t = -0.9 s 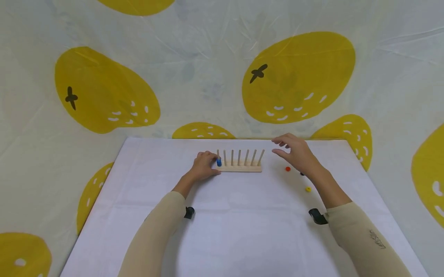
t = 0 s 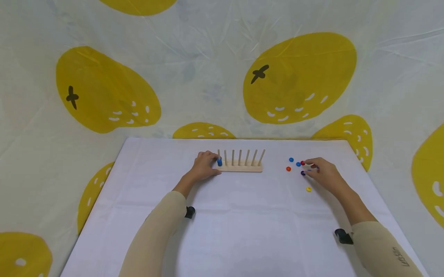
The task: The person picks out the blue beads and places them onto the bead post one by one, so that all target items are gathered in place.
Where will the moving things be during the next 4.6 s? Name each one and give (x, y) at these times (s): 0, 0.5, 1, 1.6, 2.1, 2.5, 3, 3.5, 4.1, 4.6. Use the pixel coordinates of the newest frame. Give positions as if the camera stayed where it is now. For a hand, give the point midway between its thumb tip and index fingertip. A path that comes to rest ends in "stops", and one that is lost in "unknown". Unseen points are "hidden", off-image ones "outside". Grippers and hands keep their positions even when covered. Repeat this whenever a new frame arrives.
blue bead: hidden (309, 172) (309, 173) (310, 172) (310, 163) (298, 153) (271, 145) (244, 146) (225, 148) (219, 150)
right hand: (310, 169) (312, 175) (313, 175) (314, 175) (314, 164) (303, 155) (275, 147) (248, 148) (228, 150) (222, 151)

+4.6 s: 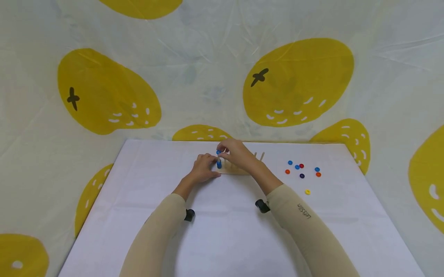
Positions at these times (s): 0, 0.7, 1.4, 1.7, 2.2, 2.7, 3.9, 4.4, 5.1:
blue bead: (219, 152) (219, 155) (219, 161) stops
right hand: (222, 153) (222, 154) (227, 153) (236, 151) (262, 154) (286, 162) (321, 170) stops

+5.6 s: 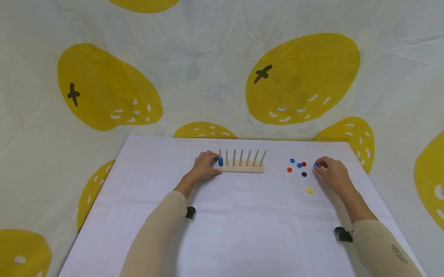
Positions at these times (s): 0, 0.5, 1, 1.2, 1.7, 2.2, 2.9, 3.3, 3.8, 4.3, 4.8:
blue bead: (316, 165) (304, 158) (286, 152) (276, 150) (254, 146) (238, 146) (223, 147) (220, 148) (221, 151) (221, 158) (221, 158)
right hand: (321, 167) (308, 160) (289, 155) (281, 152) (257, 147) (241, 147) (226, 149) (224, 150) (224, 152) (225, 151) (236, 147)

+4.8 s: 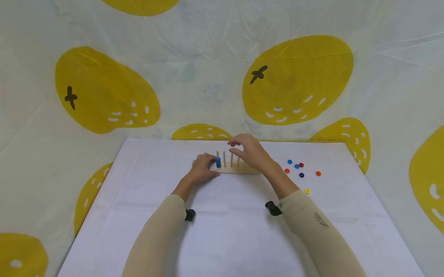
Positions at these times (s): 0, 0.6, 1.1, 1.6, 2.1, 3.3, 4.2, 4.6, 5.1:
blue bead: (297, 166) (297, 166) (297, 166) (297, 166) (297, 166) (295, 161) (273, 148) (255, 147) (234, 149)
right hand: (233, 148) (261, 151) (287, 154) (299, 160) (300, 166) (299, 162) (276, 150) (259, 150) (237, 151)

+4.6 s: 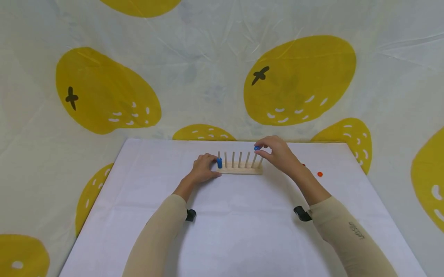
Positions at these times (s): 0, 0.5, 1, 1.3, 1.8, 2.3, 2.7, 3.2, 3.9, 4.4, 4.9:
blue bead: (257, 148) (235, 150) (222, 150) (218, 149) (219, 153) (219, 153) (220, 158) stops
right hand: (260, 150) (238, 152) (225, 151) (222, 152) (222, 155) (223, 154) (227, 152) (246, 151) (280, 156) (294, 159) (296, 162)

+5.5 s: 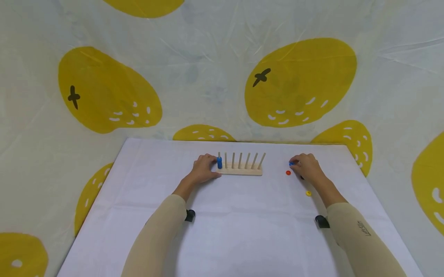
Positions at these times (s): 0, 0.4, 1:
blue bead: (291, 163) (291, 163) (286, 151)
right hand: (296, 166) (296, 166) (290, 152)

